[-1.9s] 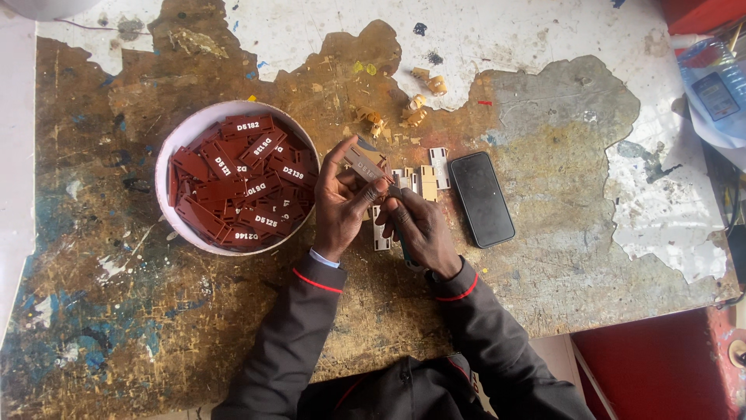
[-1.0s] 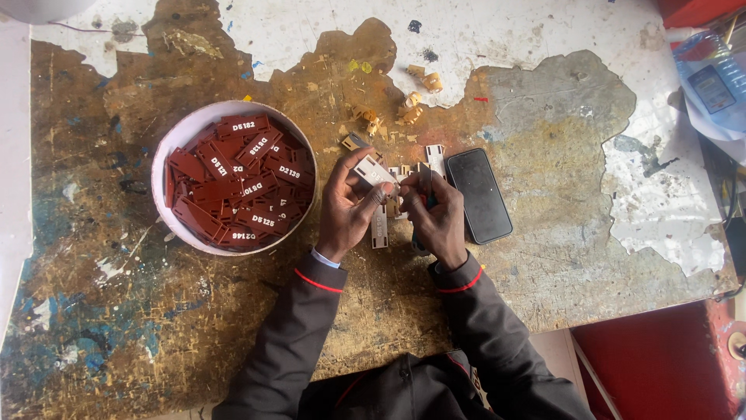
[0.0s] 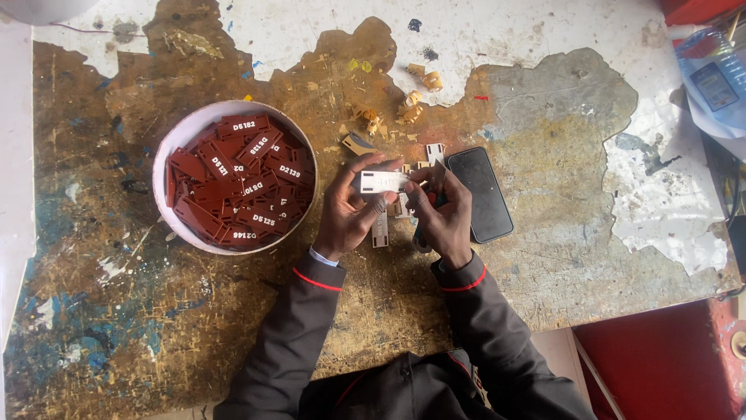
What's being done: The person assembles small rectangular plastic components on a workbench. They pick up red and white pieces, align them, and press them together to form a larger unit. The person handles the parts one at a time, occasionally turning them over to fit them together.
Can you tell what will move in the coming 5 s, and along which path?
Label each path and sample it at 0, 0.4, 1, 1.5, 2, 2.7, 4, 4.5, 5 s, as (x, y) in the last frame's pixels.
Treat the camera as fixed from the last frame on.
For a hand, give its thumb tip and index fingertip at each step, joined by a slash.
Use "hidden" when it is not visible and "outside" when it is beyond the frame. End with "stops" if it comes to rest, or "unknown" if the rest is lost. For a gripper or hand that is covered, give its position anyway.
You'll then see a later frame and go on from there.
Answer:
red plastic number tag: (385, 182) (389, 187) (384, 183) (380, 180) (388, 187) (387, 183) (373, 171) (361, 161) (353, 157)
teal-handled utility knife: (429, 204) (433, 202) (429, 202) (432, 203) (438, 205) (434, 210) (444, 214) (441, 212) (442, 200)
tan backing paper strip: hidden hidden hidden (404, 177) (408, 181) (399, 188) (393, 194) (402, 176) (410, 119)
left hand: (394, 195)/(383, 157) (401, 200)/(399, 173) (397, 193)/(392, 170) (394, 189)/(388, 167) (370, 193)/(398, 165) (384, 207)/(393, 159) (368, 192)/(374, 144) (347, 174)/(364, 139) (338, 174)/(352, 135)
right hand: (406, 183)/(410, 178) (413, 180)/(414, 181) (410, 184)/(411, 187) (405, 182)/(412, 171) (408, 183)/(414, 181) (407, 186)/(409, 189) (413, 194)/(416, 193) (419, 183)/(419, 181) (421, 170)/(420, 169)

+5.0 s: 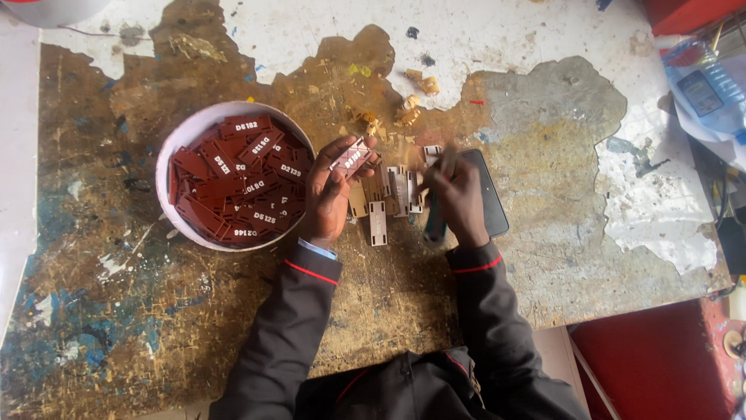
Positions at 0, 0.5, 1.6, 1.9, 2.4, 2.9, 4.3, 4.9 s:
red plastic number tag: (353, 157) (366, 164) (370, 181) (356, 172) (365, 165) (370, 169) stops
teal-handled utility knife: (439, 201) (426, 206) (392, 213) (395, 211) stops
tan backing paper strip: (408, 121) (418, 59) stops
left hand: (338, 174)/(352, 137) (339, 163)/(370, 146) (364, 169)/(359, 167) (340, 157)/(358, 162) (363, 164)/(370, 154) (366, 173)/(377, 176) stops
right hand: (419, 172)/(418, 171) (421, 181)/(448, 151) (381, 200)/(376, 212) (388, 197)/(384, 189) (377, 200)/(376, 185) (376, 201)/(375, 198) stops

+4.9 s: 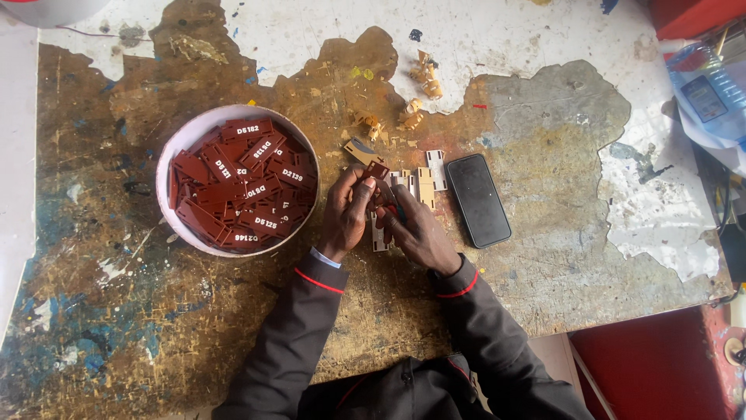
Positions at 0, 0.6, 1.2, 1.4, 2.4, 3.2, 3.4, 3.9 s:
left hand: (370, 179)/(379, 186) (370, 182)/(381, 182) (375, 193)/(382, 175) (372, 187)/(385, 171) (373, 183)/(386, 170) (373, 186)/(386, 178) (373, 187)/(386, 177) (375, 191)/(382, 168)
right hand: (381, 212)/(377, 205) (383, 212)/(381, 209) (384, 211)/(383, 210) (383, 211)/(384, 209) (383, 213)/(385, 211) (381, 217)/(383, 216) stops

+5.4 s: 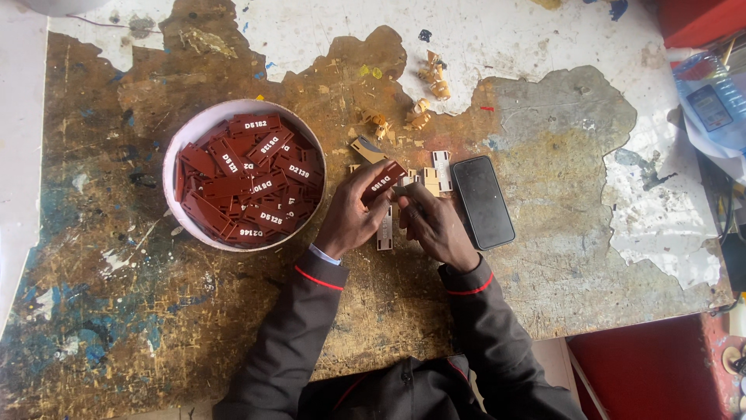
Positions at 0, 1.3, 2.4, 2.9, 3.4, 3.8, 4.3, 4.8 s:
red plastic number tag: (382, 182) (394, 185) (386, 181) (370, 167) (375, 165) (381, 167) stops
left hand: (389, 190)/(396, 159) (393, 188)/(402, 175) (396, 191)/(401, 171) (384, 173)/(380, 154) (384, 179)/(376, 140) (384, 190)/(380, 144) (389, 190)/(390, 145) (390, 187)/(391, 143)
right hand: (403, 200)/(397, 211) (404, 199)/(399, 214) (402, 203)/(396, 216) (429, 190)/(414, 179) (390, 205)/(396, 160) (390, 207)/(395, 178) stops

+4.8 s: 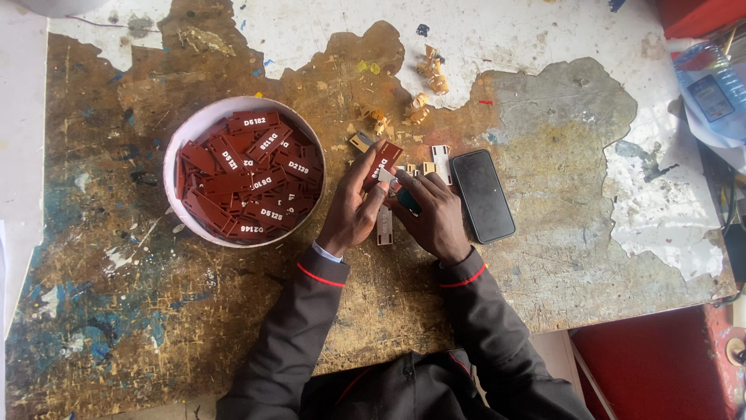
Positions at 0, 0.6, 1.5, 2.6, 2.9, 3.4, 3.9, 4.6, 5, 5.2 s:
teal-handled utility knife: (407, 198) (407, 198) (407, 198) (410, 198) (409, 198) (409, 199) (409, 199) (412, 200) (420, 192) (421, 193)
left hand: (387, 182)/(388, 138) (387, 181)/(387, 136) (385, 178)/(386, 139) (377, 175)/(381, 147) (381, 178)/(386, 149) (384, 180)/(391, 153) (377, 178)/(382, 150) (371, 177)/(375, 136) (365, 170)/(376, 139) (374, 173)/(381, 150)
right hand: (390, 202)/(394, 173) (388, 200)/(393, 173) (390, 199)/(396, 171) (401, 193)/(393, 202) (401, 191)/(393, 201) (399, 193)/(393, 205) (399, 193)/(394, 205) (393, 194)/(396, 170) stops

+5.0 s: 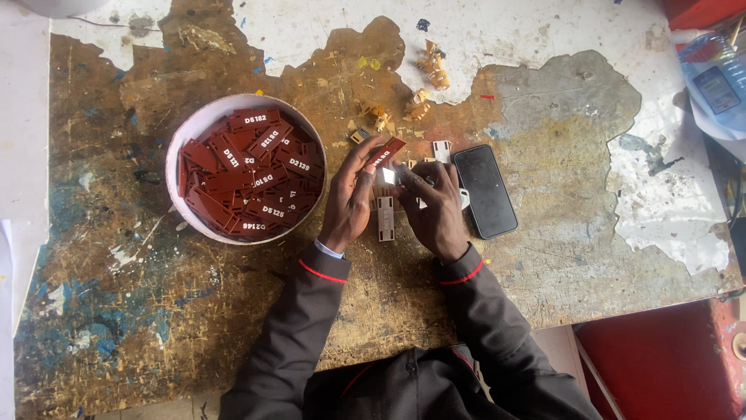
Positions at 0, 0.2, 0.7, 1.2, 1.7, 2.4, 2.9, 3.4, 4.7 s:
left hand: (366, 166)/(377, 135) (375, 169)/(381, 145) (377, 177)/(372, 134) stops

